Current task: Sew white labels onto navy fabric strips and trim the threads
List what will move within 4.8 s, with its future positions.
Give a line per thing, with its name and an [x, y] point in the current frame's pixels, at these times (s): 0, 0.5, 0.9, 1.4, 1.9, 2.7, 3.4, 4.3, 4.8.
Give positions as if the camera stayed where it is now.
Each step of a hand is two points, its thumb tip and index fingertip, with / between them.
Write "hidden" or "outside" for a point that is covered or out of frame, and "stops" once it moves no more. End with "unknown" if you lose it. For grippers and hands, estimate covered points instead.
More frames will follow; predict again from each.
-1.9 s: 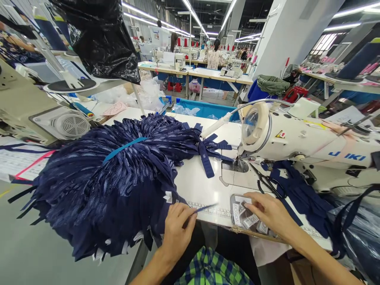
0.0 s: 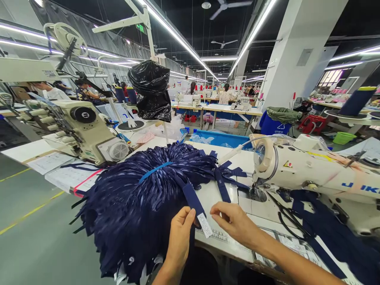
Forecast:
navy fabric strip with white label: [195, 205] [199, 203] [200, 202] [199, 202] [216, 229] [216, 232] [216, 250] [215, 252] [193, 211]
left hand: [197, 209]/[196, 221] [206, 216]/[205, 213] [205, 210]/[204, 216] [205, 210]/[203, 216] [198, 221]/[208, 223] [201, 223]/[211, 226] [201, 233]/[208, 236] [200, 235]/[206, 236] [195, 218]/[196, 222]
right hand: [215, 215]/[213, 220] [204, 202]/[208, 210] [208, 201]/[211, 210] [207, 201]/[207, 203] [213, 213]/[215, 222] [220, 217]/[217, 226] [235, 204]/[239, 215] [217, 227]/[219, 233] [210, 216]/[207, 215]

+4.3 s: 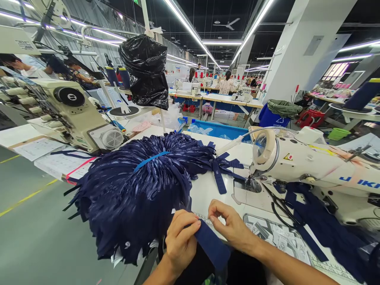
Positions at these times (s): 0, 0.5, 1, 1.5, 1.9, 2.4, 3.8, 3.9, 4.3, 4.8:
navy fabric strip with white label: [209, 241] [188, 201] [190, 200] [195, 198] [198, 222] [211, 235] [211, 239] [210, 238] [211, 239] [206, 225]
left hand: [194, 224]/[201, 227] [190, 208]/[191, 212] [192, 209]/[190, 218] [199, 206]/[196, 214] [191, 216]/[194, 214] [193, 225]/[202, 227] [196, 227]/[202, 229] [195, 227]/[202, 230] [195, 224]/[202, 227] [194, 220]/[200, 220]
right hand: [211, 218]/[214, 223] [205, 207]/[202, 205] [203, 205]/[200, 214] [203, 213]/[200, 221] [218, 199]/[218, 206] [215, 219]/[210, 217] [213, 224]/[206, 218] [212, 222]/[207, 224] [216, 222]/[216, 228] [224, 219]/[229, 231]

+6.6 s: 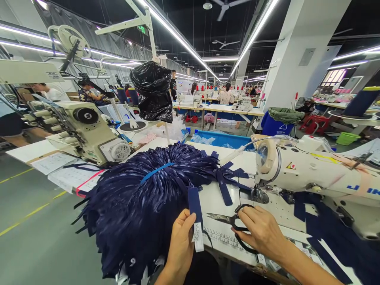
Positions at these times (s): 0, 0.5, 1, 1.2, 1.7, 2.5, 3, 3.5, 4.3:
black-handled scissors: [232, 221] [230, 220] [230, 222] [231, 224] [272, 215] [284, 215] stops
left hand: [198, 214]/[193, 222] [195, 215]/[190, 223] [199, 216]/[193, 225] [201, 217]/[194, 226] [201, 215]/[193, 221] [203, 220]/[197, 226] [196, 214]/[192, 219] stops
right hand: [235, 224]/[241, 225] [234, 223]/[239, 224] [237, 225]/[238, 218] [239, 228]/[240, 222] [278, 219]/[279, 220] [211, 221]/[209, 223] [213, 238]/[212, 249] [204, 215]/[204, 222] [204, 219]/[203, 226]

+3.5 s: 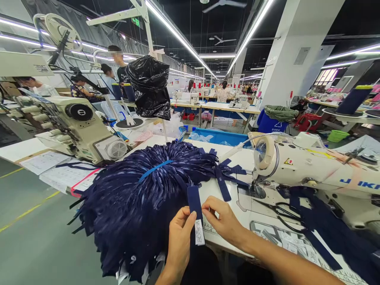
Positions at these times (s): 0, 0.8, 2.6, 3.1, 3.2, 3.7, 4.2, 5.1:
navy fabric strip with white label: [195, 207] [194, 206] [211, 188] [241, 206] [248, 209] [278, 227] [269, 208] [262, 223]
large bundle of navy strips tied with a blue band: [145, 195] [145, 195] [145, 195] [164, 184] [166, 177] [182, 170] stops
left hand: [196, 213]/[194, 216] [196, 213]/[193, 218] [210, 190]/[221, 196] unknown

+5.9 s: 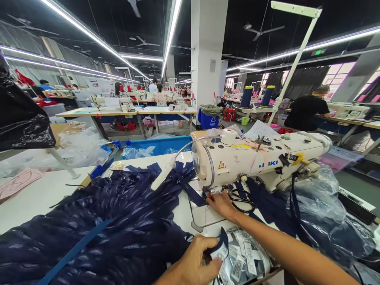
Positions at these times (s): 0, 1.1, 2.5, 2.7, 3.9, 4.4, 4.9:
navy fabric strip with white label: [221, 242] [216, 244] [209, 209] [209, 209] [207, 205] stops
left hand: [217, 264]/[212, 267] [217, 261]/[207, 262] [200, 213]/[201, 214] [200, 213]/[202, 213] [201, 209]/[201, 208] stops
right hand: [208, 199]/[209, 200] [183, 193]/[182, 194] [220, 212]/[219, 215] [220, 211]/[219, 215] [221, 203]/[210, 201] stops

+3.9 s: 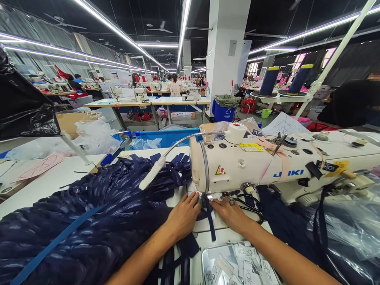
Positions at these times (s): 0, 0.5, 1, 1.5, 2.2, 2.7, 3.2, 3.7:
navy fabric strip with white label: [205, 207] [206, 207] [206, 206] [205, 204] [205, 204] [205, 204] [213, 246] [187, 218]
black-handled scissors: [245, 204] [245, 204] [245, 204] [245, 204] [245, 204] [245, 204] [245, 204] [236, 218]
left hand: [197, 211]/[198, 209] [197, 211]/[199, 209] [198, 211]/[198, 210] [197, 211]/[198, 209] [195, 210]/[198, 209] [195, 211]/[197, 209] [216, 255]/[218, 251] [189, 231]/[184, 228]
right hand: [221, 208]/[209, 203] [222, 208]/[210, 203] [221, 206]/[209, 202] [222, 204]/[209, 199] [220, 202]/[209, 197] [220, 197]/[212, 200] [227, 240]/[226, 242] [256, 225]/[245, 221]

